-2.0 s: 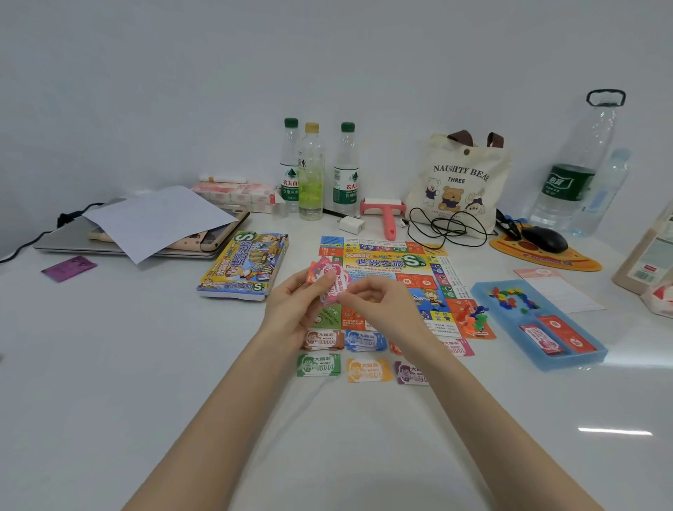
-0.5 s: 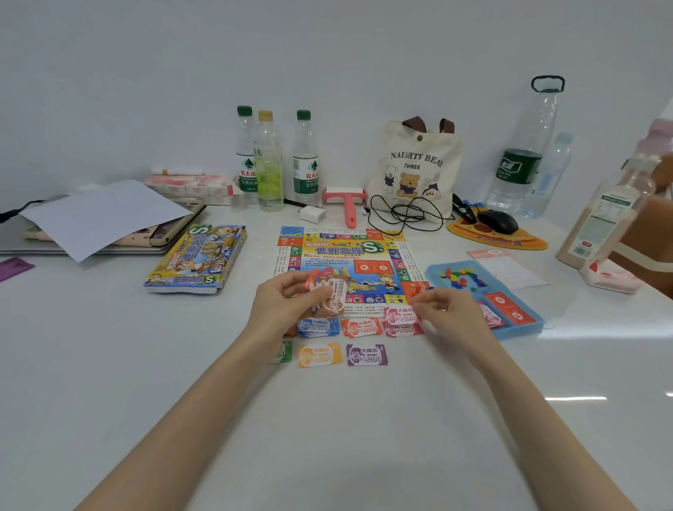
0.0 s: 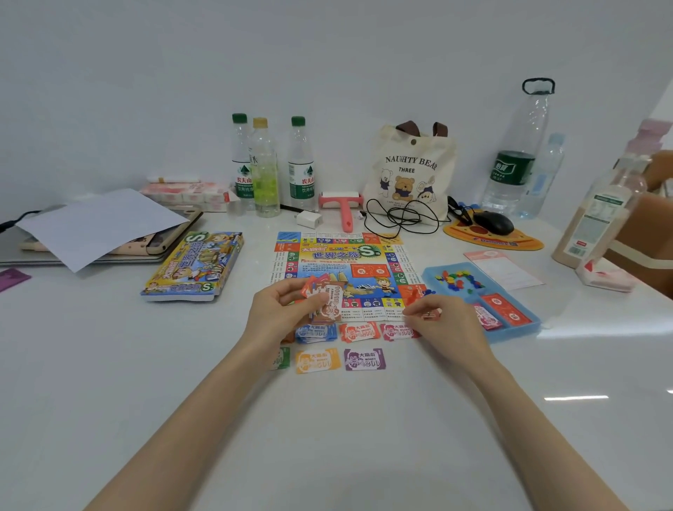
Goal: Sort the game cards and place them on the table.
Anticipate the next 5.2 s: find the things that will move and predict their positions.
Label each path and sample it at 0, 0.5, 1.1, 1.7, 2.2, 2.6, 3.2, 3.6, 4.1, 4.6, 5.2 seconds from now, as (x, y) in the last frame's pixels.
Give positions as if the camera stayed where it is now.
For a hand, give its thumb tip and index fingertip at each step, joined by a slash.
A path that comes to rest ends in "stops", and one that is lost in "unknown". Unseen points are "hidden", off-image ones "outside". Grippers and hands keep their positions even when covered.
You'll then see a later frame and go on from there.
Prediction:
stack of game money cards: (323, 297) (321, 298) (317, 293) (314, 295) (300, 295) (252, 271) (253, 271) (274, 279) (288, 284) (251, 272) (247, 270)
brown money card: (327, 301) (324, 302) (322, 299) (330, 289) (313, 299) (275, 313) (257, 335) stops
green money card: hidden hidden hidden (319, 302) (301, 303) (259, 274) (260, 274) (282, 283) (304, 284) (280, 324) (263, 362)
left hand: (327, 295)/(318, 280) (325, 295)/(317, 281) (325, 295)/(317, 282) (319, 295)/(312, 283) (307, 293)/(296, 277) (255, 273)/(245, 263) (256, 274)/(245, 264) (277, 281)/(270, 268) (293, 287)/(285, 274) (254, 273)/(246, 264) (249, 270)/(241, 261)
right hand: (406, 314)/(402, 311) (394, 314)/(386, 309) (329, 291)/(339, 285) (339, 280)/(336, 280) (330, 292)/(329, 288) (294, 310)/(298, 306) (280, 329)/(281, 317) (297, 275)/(297, 263) (310, 272)/(307, 274) (271, 317)/(271, 319) (247, 362)/(260, 348)

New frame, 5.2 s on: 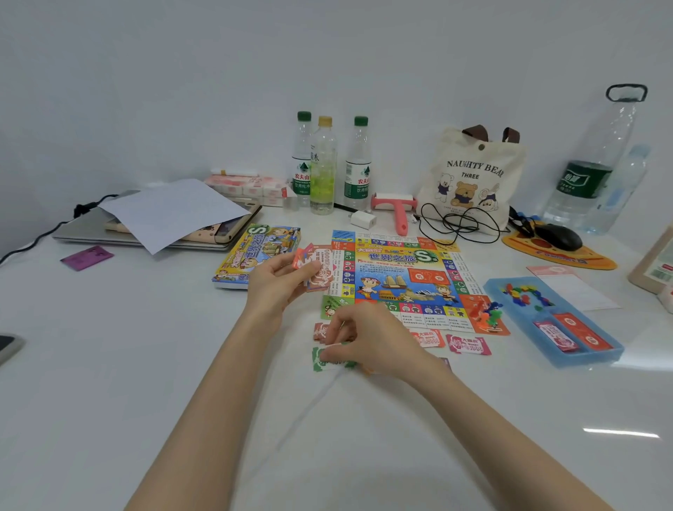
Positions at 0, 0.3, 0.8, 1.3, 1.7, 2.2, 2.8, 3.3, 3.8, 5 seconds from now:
stack of game money cards: (314, 267) (316, 268) (320, 269) (358, 290) (367, 294) (367, 300) (311, 265) (321, 271) (352, 285) (357, 279)
brown money card: (320, 269) (322, 270) (325, 273) (365, 296) (381, 297) (394, 303) (346, 318) (335, 332) stops
brown money card: hidden hidden hidden hidden hidden hidden (316, 269) (326, 275) (356, 296) (370, 298)
left hand: (318, 267)/(308, 257) (320, 268)/(310, 259) (323, 270)/(313, 260) (367, 294)/(359, 279) (378, 299)/(368, 281) (377, 305)/(369, 286) (316, 263)/(306, 255) (328, 269)/(319, 260) (365, 289)/(356, 275) (360, 285)/(349, 268)
right hand: (316, 358)/(329, 345) (317, 354)/(329, 344) (316, 348)/(328, 345) (376, 281)/(378, 279) (395, 276)/(393, 275) (404, 283)/(403, 280) (360, 310)/(360, 309) (349, 321)/(350, 321) (368, 280)/(369, 280) (383, 290)/(385, 291)

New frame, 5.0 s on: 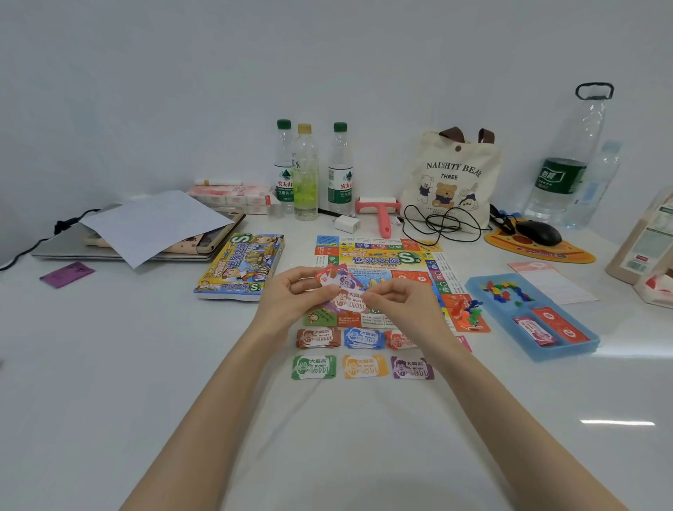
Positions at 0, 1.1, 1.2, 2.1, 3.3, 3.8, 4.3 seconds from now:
stack of game money cards: (336, 283) (305, 273) (310, 277) (352, 289) (350, 283) (356, 291) (372, 304)
brown money card: (352, 301) (322, 338) stops
purple money card: (345, 283) (310, 276) (316, 280) (365, 295) (409, 353) (412, 369) (410, 370)
blue money card: hidden hidden hidden hidden (357, 288) (363, 295) (382, 312)
left hand: (339, 289)/(328, 273) (305, 278)/(296, 266) (311, 280)/(301, 268) (356, 302)/(350, 287) (355, 288)/(347, 275) (361, 294)/(350, 279) (383, 312)/(373, 289)
right hand: (362, 294)/(364, 294) (325, 316)/(327, 310) (335, 290)/(335, 287) (364, 281)/(368, 283) (417, 337)/(411, 340) (419, 355)/(418, 354) (385, 303)/(390, 304)

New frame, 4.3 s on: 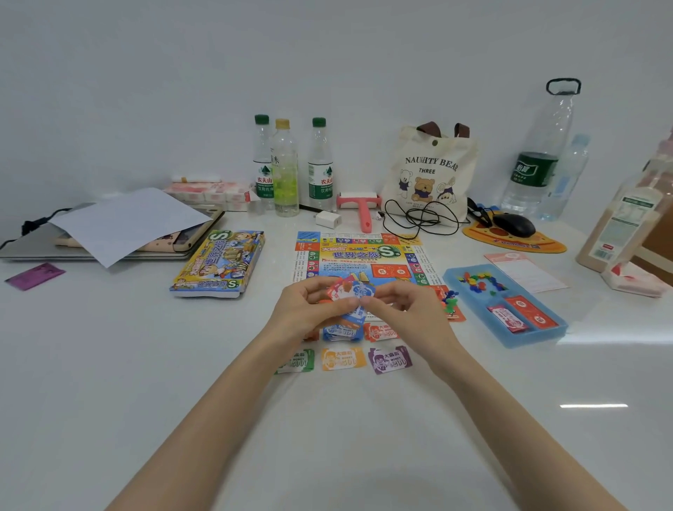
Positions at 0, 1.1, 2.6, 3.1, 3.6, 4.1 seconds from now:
stack of game money cards: (348, 297) (315, 279) (317, 285) (270, 268) (267, 265) (279, 271)
blue money card: (356, 303) (370, 303) (341, 331) stops
brown money card: hidden (321, 283) (332, 290) (325, 297) (294, 333) (295, 333)
left hand: (358, 303)/(349, 282) (321, 282)/(310, 272) (325, 285)/(318, 278) (274, 265)/(269, 260) (272, 262)/(269, 256) (288, 270)/(282, 264)
right hand: (360, 295)/(366, 296) (371, 287)/(367, 280) (340, 277)/(337, 277) (318, 285)/(310, 288) (279, 320)/(288, 320) (290, 281)/(298, 280)

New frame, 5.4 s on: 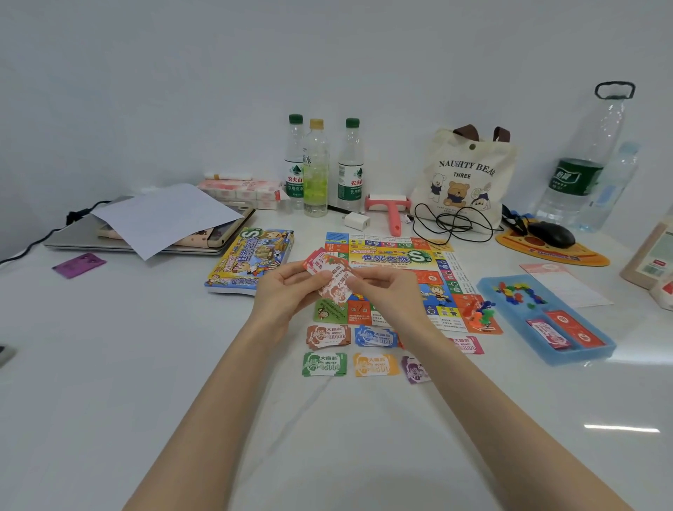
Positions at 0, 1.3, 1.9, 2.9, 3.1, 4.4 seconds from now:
stack of game money cards: (324, 270) (325, 265) (304, 265) (294, 264) stops
brown money card: (338, 283) (343, 277) (349, 286) (325, 336) (324, 337) (318, 336)
left hand: (330, 275)/(325, 265) (334, 269)/(332, 264) (309, 266)/(303, 261) (298, 262)/(293, 258) stops
right hand: (345, 276)/(349, 271) (348, 268)/(354, 264) (357, 282)/(348, 250) (318, 323)/(327, 318) (322, 319)/(326, 299) (317, 346)/(295, 328)

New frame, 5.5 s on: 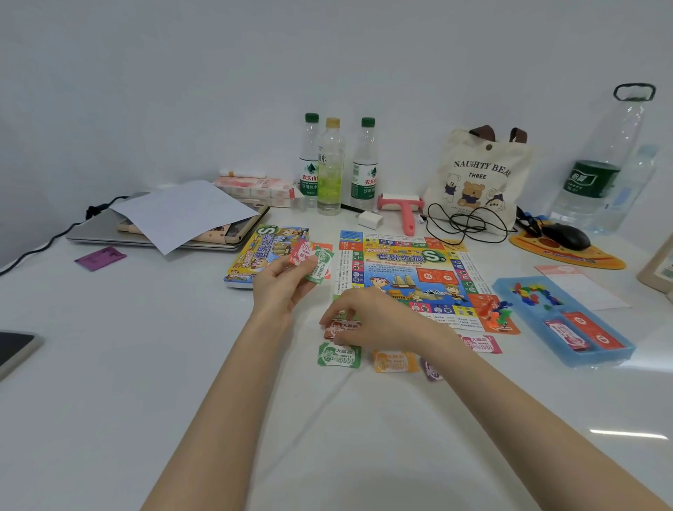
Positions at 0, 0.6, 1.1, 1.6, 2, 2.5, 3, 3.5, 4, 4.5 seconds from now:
stack of game money cards: (311, 260) (349, 269) (328, 261) (319, 265) (316, 263) (315, 263) (320, 265) (350, 272) (374, 283) (378, 280)
green money card: (319, 266) (362, 280) (373, 285) (351, 338) (339, 356) (338, 356) (343, 366) stops
orange-red money card: hidden hidden (337, 263) (328, 268) (325, 265) (323, 265) (328, 267) (369, 284) (402, 274) (404, 290)
left hand: (316, 260)/(311, 255) (361, 270)/(358, 265) (330, 257)/(326, 256) (324, 259)/(320, 258) (319, 257)/(316, 255) (317, 257)/(313, 255) (324, 260)/(319, 257) (365, 272)/(361, 270) (389, 287)/(381, 281) (392, 282)/(382, 277)
right hand: (333, 334)/(320, 322) (368, 270)/(372, 273) (378, 278)/(380, 274) (344, 324)/(342, 320) (328, 346)/(325, 343) (354, 338)/(326, 336) (363, 344)/(332, 342) (376, 273)/(382, 272) (410, 267)/(411, 268) (406, 292)/(407, 298)

